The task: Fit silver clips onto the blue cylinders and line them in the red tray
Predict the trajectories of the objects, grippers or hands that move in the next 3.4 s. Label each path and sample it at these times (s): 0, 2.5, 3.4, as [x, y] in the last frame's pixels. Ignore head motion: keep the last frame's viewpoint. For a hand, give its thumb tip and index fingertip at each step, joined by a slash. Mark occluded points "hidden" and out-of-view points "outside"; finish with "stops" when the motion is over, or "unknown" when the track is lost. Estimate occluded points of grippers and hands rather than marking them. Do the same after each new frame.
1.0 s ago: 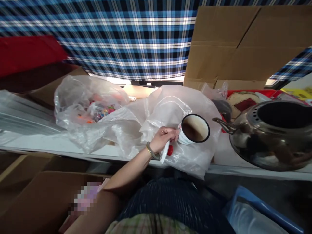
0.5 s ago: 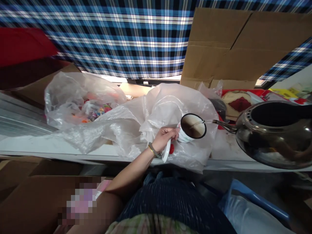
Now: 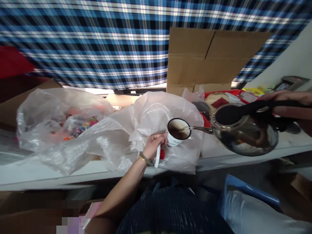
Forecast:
steel kettle with black handle: [245, 129] hidden [221, 132]

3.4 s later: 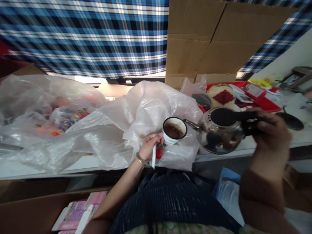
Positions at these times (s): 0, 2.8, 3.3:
right hand: [248, 122]/[252, 122] outside outside

